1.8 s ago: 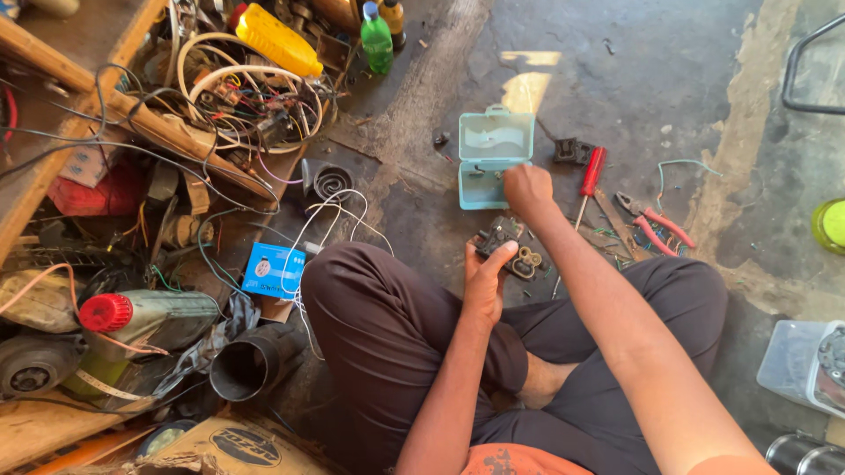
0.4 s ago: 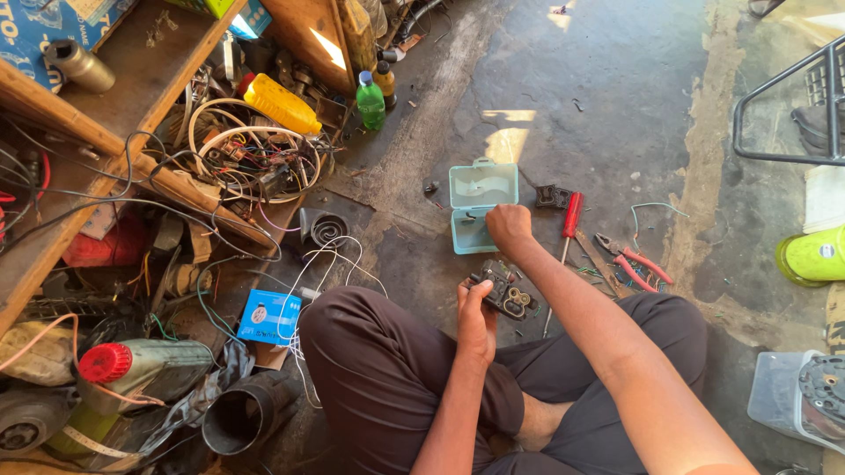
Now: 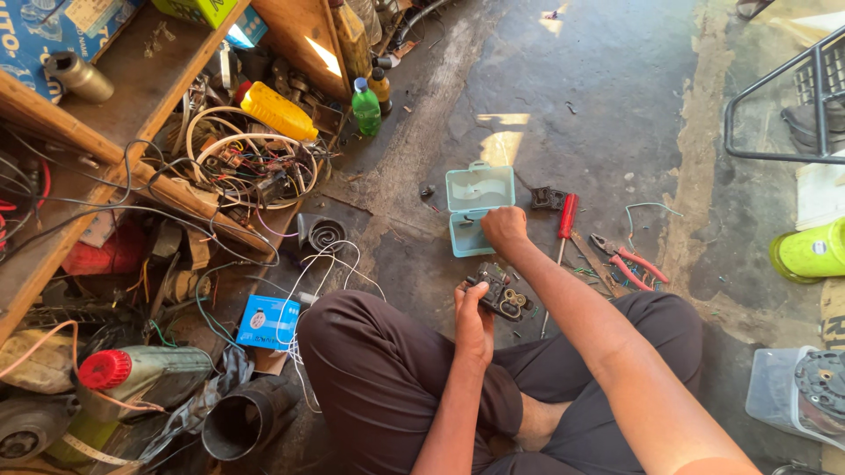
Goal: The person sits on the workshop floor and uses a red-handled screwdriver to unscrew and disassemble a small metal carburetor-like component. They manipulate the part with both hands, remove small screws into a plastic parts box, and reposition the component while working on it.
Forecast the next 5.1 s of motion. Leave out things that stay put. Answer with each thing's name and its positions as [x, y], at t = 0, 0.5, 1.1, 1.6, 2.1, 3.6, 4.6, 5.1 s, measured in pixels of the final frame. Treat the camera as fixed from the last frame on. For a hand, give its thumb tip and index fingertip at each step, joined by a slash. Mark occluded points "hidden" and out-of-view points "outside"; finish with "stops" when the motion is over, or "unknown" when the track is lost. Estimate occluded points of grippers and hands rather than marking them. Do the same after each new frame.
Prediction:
small metal screw: hidden [480, 221] [518, 230] hidden hidden hidden hidden hidden
left hand: [482, 285]/[480, 277] [484, 288]/[481, 278] [483, 287]/[476, 278] [488, 284]/[477, 274] [495, 285]/[480, 275] [511, 287]/[495, 278] stops
right hand: [494, 226]/[494, 227] [499, 229]/[500, 230] [522, 232]/[523, 226] [515, 304]/[516, 300] [512, 307]/[513, 301] [521, 300]/[535, 315] [524, 312]/[536, 309] [522, 310]/[535, 314]

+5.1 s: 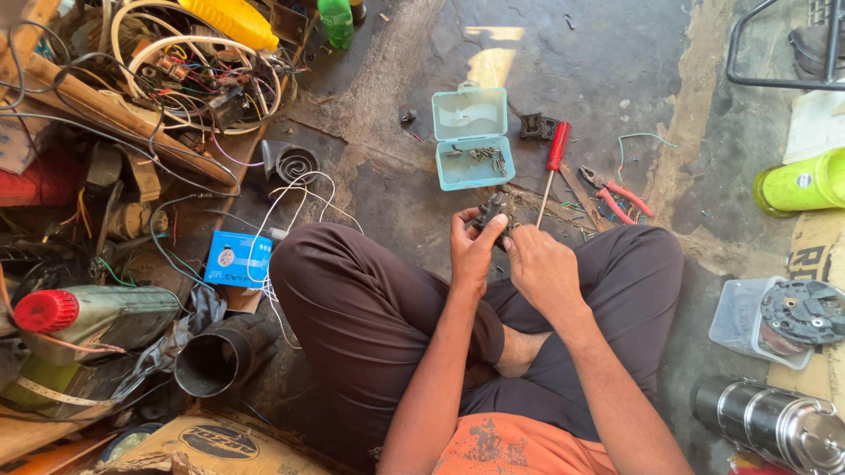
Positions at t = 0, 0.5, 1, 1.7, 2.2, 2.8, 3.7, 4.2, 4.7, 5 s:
small dark metal carburetor-like component: [496, 216] [502, 243] [503, 248] [512, 250] [511, 248] stops
red-handled screwdriver: [551, 173] [549, 174] [595, 150] [611, 227] [608, 220] [607, 226] [616, 218] stops
left hand: [500, 219]/[482, 210] [495, 223]/[485, 210] [507, 244]/[510, 231] [514, 238]/[512, 227] stops
right hand: [506, 241]/[519, 246] [547, 152]/[572, 135] [591, 148]/[637, 94] [611, 231]/[694, 224] [642, 216]/[685, 205] [640, 208]/[666, 175] [637, 203]/[657, 167] [622, 198]/[646, 164] [636, 194]/[640, 170] [636, 206]/[650, 169]

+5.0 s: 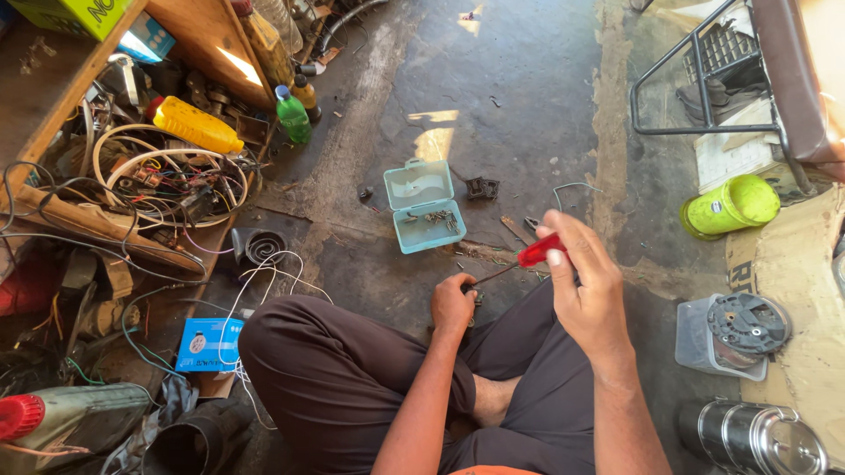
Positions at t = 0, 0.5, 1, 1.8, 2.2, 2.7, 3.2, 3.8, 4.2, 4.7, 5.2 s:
right hand: [550, 251]/[553, 220] [545, 246]/[557, 217] [554, 248]/[562, 215] [546, 253]/[552, 221] [550, 250]/[555, 223] [561, 252]/[560, 221] [558, 251]/[561, 217] [557, 252]/[562, 221] [558, 251]/[564, 215] [548, 248]/[558, 218] [540, 255]/[575, 219]

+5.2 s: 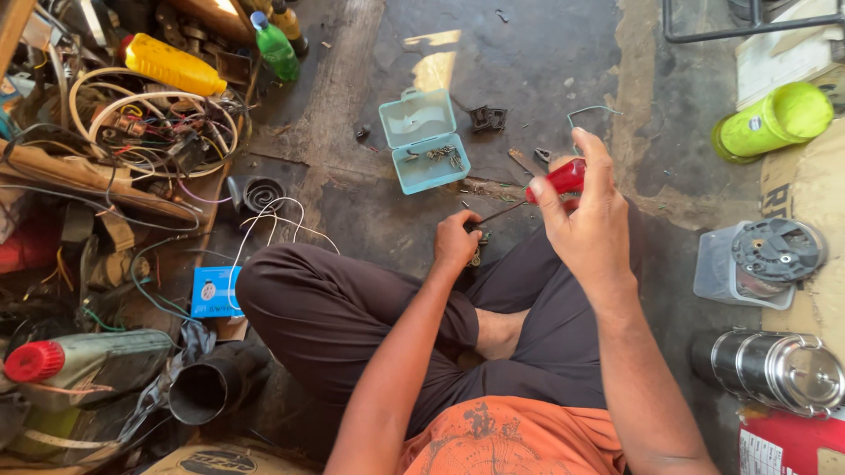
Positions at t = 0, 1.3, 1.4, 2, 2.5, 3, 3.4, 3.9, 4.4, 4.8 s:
red-handled screwdriver: [529, 197] [530, 228] [529, 228] [523, 225] [523, 229] [518, 226] stops
left hand: [478, 232]/[477, 217] [461, 236]/[454, 234] [462, 236]/[455, 235] [465, 231]/[454, 235] [462, 232]/[454, 245] [462, 227]/[451, 241] stops
right hand: [543, 180]/[582, 136] [551, 219]/[575, 188] [552, 219]/[575, 188] [555, 227]/[568, 185] [546, 225]/[558, 191] [538, 210]/[544, 181] [535, 217]/[547, 181] [534, 214]/[541, 181] stops

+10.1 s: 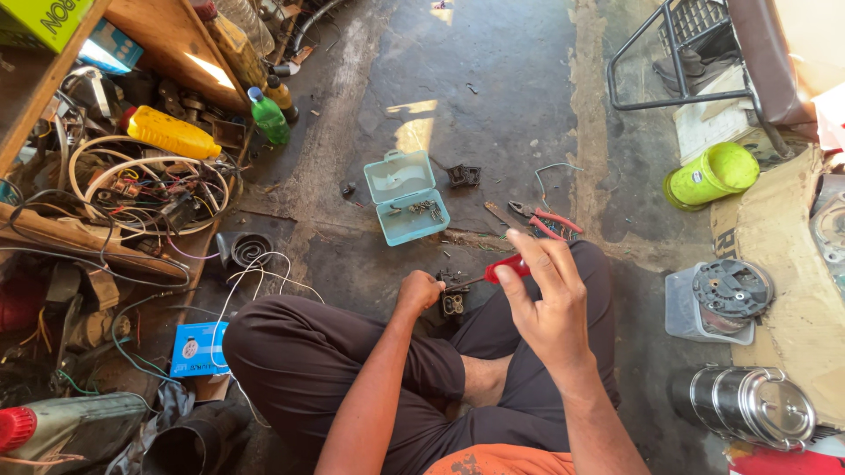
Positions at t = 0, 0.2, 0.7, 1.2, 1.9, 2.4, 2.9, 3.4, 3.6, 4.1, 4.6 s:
left hand: [446, 283]/[438, 290] [447, 283]/[438, 291] [445, 281]/[440, 289] [441, 280]/[438, 287] [441, 283]/[437, 288] [452, 303]/[448, 261] [457, 303]/[451, 268] stops
right hand: [503, 268]/[514, 234] [510, 269]/[512, 233] [511, 272]/[511, 239] [517, 270]/[517, 234] [499, 270]/[507, 241] [505, 292]/[504, 257] [503, 283]/[521, 263] [505, 285]/[527, 268] [502, 281]/[545, 271] [496, 277]/[532, 262] [491, 275]/[528, 257]

